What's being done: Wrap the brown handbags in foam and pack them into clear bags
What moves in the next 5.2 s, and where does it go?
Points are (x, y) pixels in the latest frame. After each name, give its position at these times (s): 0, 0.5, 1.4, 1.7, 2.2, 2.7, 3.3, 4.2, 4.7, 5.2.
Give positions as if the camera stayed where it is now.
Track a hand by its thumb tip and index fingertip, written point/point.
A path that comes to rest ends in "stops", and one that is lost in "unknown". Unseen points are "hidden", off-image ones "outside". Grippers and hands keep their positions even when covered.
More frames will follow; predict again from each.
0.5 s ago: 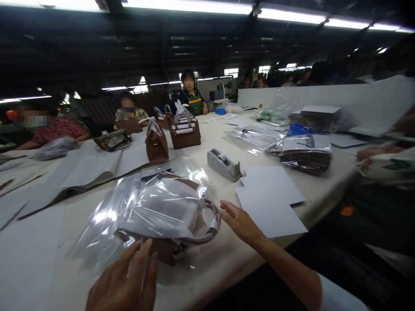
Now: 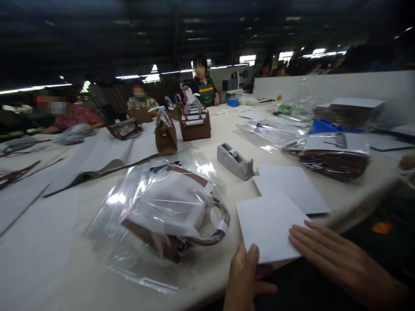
foam-wrapped brown handbag: (170, 212) (170, 212) (170, 212) (170, 212) (170, 212) (169, 210) (167, 194) (163, 198) (163, 200) (154, 201)
clear plastic bag: (152, 220) (146, 213) (139, 204) (145, 209) (156, 198) (158, 205) (152, 195) (147, 198) (144, 201) (135, 197)
white cardboard sheet: (272, 226) (234, 233) (205, 226) (169, 200) (163, 196) (166, 199) (160, 179) (156, 183) (150, 191) (146, 182)
white cardboard sheet with brown back: (292, 186) (292, 186) (292, 186) (292, 186) (289, 187) (269, 199) (230, 222) (210, 221) (179, 229) (172, 225)
left hand: (251, 250)/(247, 240) (202, 243)/(187, 217) (150, 223)/(154, 216) (184, 227)/(188, 223) (184, 227)/(184, 213) (199, 235)/(201, 227) (181, 211)/(177, 208) (181, 206)/(179, 201) (180, 214)/(178, 206) (155, 201)/(158, 185)

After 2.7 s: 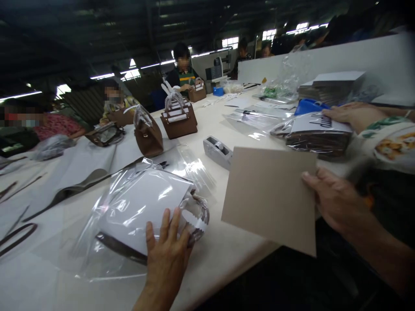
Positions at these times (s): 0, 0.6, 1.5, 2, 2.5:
foam-wrapped brown handbag: (148, 220) (142, 205) (138, 210) (137, 212) (132, 212)
clear plastic bag: (136, 216) (127, 207) (121, 212) (116, 216) (106, 212)
white cardboard sheet: (146, 207) (135, 188) (131, 193) (124, 204) (119, 193)
white cardboard sheet with brown back: (255, 191) (210, 226) (187, 230) (157, 242) (149, 237)
left hand: (187, 239)/(188, 231) (161, 220)/(159, 216) (161, 214)/(161, 208) (161, 222)/(159, 214) (130, 214)/(134, 195)

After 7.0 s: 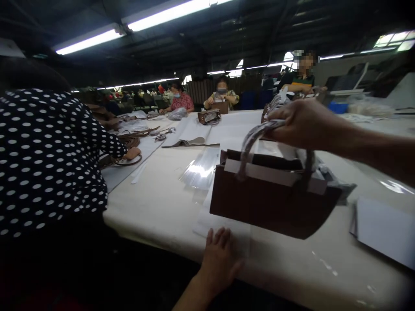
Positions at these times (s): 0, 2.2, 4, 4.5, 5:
brown handbag: (272, 197) (228, 177) (233, 202) (243, 209) (252, 215)
white foam sheet: (224, 226) (224, 142) (224, 201) (238, 178) (250, 159)
right hand: (266, 132)/(272, 132) (219, 123)/(215, 131) (239, 160)/(234, 153) unknown

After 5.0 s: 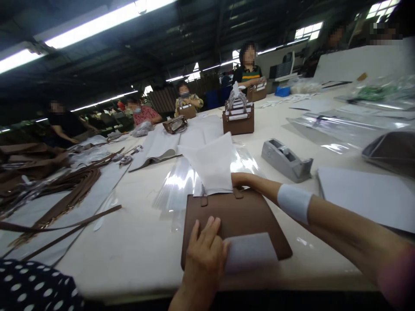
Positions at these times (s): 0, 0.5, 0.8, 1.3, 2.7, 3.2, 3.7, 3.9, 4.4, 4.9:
brown handbag: (233, 229) (225, 213) stops
white foam sheet: (214, 168) (212, 161) (223, 162) (229, 194) hidden hidden (228, 205) (228, 207) stops
piece of clear tape: hidden hidden hidden hidden hidden (309, 156) (304, 169) (267, 203) (251, 230) (264, 246)
left hand: (223, 241)/(223, 247) (216, 183)/(212, 179) (235, 154)/(225, 160) (242, 219)/(249, 205) unknown
right hand: (214, 172)/(216, 171) (251, 251)/(238, 240) (249, 244)/(236, 230) (247, 231)/(249, 205) (310, 152)/(308, 150) (310, 152)/(314, 153) (304, 171)/(308, 175) (274, 199)/(275, 208) (252, 229)/(253, 230) (267, 244)/(275, 245)

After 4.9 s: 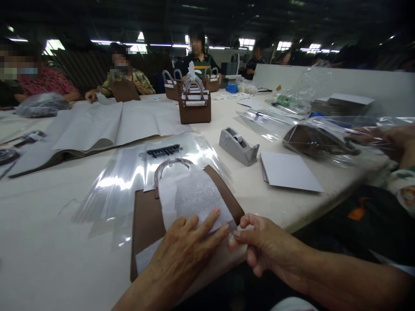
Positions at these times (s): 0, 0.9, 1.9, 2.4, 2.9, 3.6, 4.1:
white foam sheet: (191, 206) (196, 193) (195, 190) (189, 213) (187, 213) (182, 220) (193, 218)
left hand: (209, 240)/(227, 227) (160, 177)/(177, 172) (144, 227)/(145, 222) (169, 244)/(170, 226) (161, 238)/(149, 223) (161, 292)/(172, 267) (162, 281)/(175, 262)
right hand: (236, 233)/(242, 230) (175, 215)/(175, 182) (181, 211)/(164, 187) (180, 247)/(153, 224) (187, 254)/(154, 264) (198, 238)/(179, 231) (242, 236)/(244, 221)

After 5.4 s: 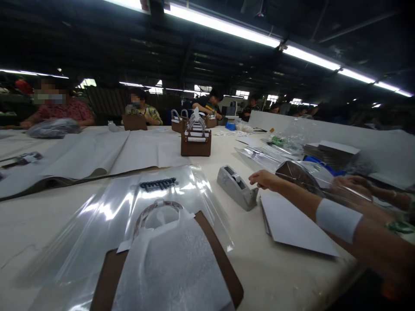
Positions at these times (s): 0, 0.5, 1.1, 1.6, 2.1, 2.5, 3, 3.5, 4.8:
white foam sheet: hidden hidden (172, 292) (161, 299) (167, 308) (165, 303) (168, 294) (173, 303) hidden
piece of clear tape: hidden (257, 198) (200, 307) outside outside outside outside hidden hidden
right hand: (248, 178)/(248, 180) (260, 193)/(263, 195) (213, 299)/(204, 300) outside outside outside outside outside unknown

